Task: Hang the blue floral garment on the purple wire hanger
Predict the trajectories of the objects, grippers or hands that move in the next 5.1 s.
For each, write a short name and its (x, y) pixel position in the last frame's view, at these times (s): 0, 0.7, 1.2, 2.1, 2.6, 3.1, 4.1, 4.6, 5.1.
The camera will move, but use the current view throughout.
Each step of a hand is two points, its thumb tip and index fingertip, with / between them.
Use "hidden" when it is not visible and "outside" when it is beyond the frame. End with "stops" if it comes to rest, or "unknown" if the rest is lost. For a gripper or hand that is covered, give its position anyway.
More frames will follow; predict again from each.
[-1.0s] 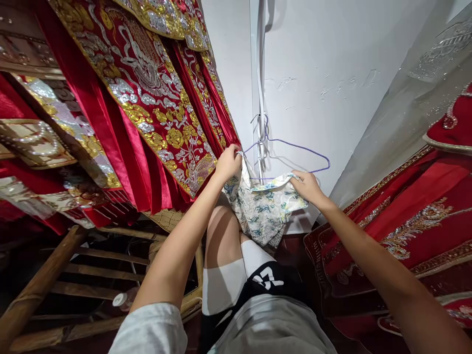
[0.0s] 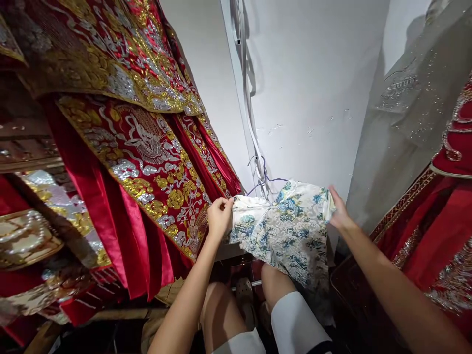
blue floral garment: (288, 231) (278, 244) (271, 254) (276, 242) (277, 233) (271, 239) (279, 231) (302, 265) (292, 291)
purple wire hanger: (268, 189) hidden hidden (266, 198) stops

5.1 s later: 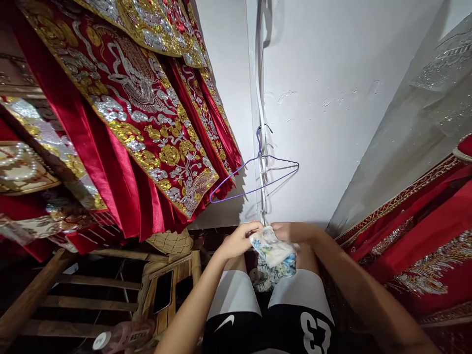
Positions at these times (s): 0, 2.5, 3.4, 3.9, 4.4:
blue floral garment: (271, 256) (265, 217) (232, 278) (227, 267) (266, 207)
purple wire hanger: (258, 172) (263, 164) (216, 216) (227, 224) (270, 157)
left hand: (262, 236)/(264, 236) (199, 184)/(208, 179) (234, 193)/(244, 205) (243, 187)/(250, 194) (242, 227)/(241, 218)

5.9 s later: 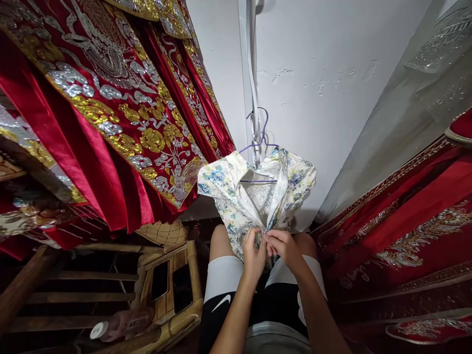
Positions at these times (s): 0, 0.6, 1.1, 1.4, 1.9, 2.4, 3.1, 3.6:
blue floral garment: (258, 199) (258, 198) (265, 205) (262, 195) (268, 222) (263, 250) (256, 223) (262, 212)
purple wire hanger: (259, 161) (259, 161) (259, 161) (259, 161) (259, 161) (259, 161) (259, 161) (276, 158)
left hand: (262, 236)/(263, 235) (267, 239)/(269, 246) (263, 170)/(267, 166) (207, 158)/(211, 160) (231, 210)/(234, 214) (270, 224)/(267, 200) (238, 223)/(231, 230) (225, 180)/(227, 186)
right hand: (262, 236)/(265, 247) (274, 165)/(273, 173) (263, 169)/(266, 181) (267, 196)/(273, 206) (275, 230)/(283, 246) unknown

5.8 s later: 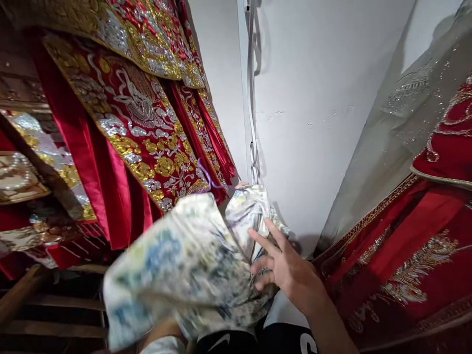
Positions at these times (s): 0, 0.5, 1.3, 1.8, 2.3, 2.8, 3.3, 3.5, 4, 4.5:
blue floral garment: (206, 265) (246, 238) (253, 225) (256, 218) (256, 225) (257, 232) (252, 218) (265, 228) (274, 252) (261, 253)
right hand: (295, 270)/(270, 224) (293, 251)/(289, 257) (268, 256)/(275, 271) (261, 250)/(259, 257) (263, 193)/(261, 199) (261, 197)/(259, 203) (263, 232)/(263, 242) (276, 245)/(280, 261) (266, 239)/(256, 253) (272, 208)/(267, 196)

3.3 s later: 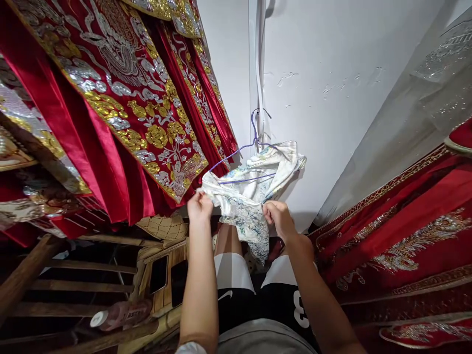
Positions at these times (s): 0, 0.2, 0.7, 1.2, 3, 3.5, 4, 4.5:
blue floral garment: (254, 195) (267, 205) (277, 227) (263, 228) (257, 207) (262, 202) (196, 272) (255, 193)
purple wire hanger: (252, 160) (252, 160) (252, 160) (252, 160) (259, 155) (220, 166) (211, 224) (278, 147)
left hand: (202, 185)/(199, 193) (230, 206)/(229, 213) (269, 221)/(272, 224) (238, 245)/(238, 245) (192, 170)/(211, 169) (222, 178)/(223, 179) unknown
right hand: (265, 208)/(265, 217) (278, 220)/(281, 235) (269, 215)/(258, 227) (275, 186)/(270, 174) (316, 167)/(305, 169) (314, 173)/(274, 175) (255, 215)/(250, 188) (298, 173)/(305, 156)

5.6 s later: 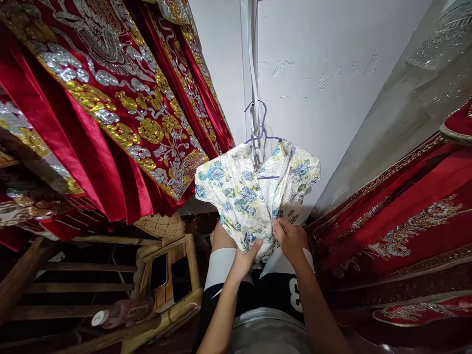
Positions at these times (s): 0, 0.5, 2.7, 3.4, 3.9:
blue floral garment: (257, 195) (259, 192) (268, 229) (243, 218) (256, 205)
purple wire hanger: (262, 155) (262, 155) (262, 155) (262, 155) (272, 157)
left hand: (260, 240)/(253, 225) (266, 229)/(267, 229) (276, 206)/(280, 196) (216, 216)/(213, 223) (226, 164)/(231, 164)
right hand: (271, 220)/(280, 236) (265, 229)/(266, 239) (275, 199)/(266, 215) (267, 173)/(263, 171) unknown

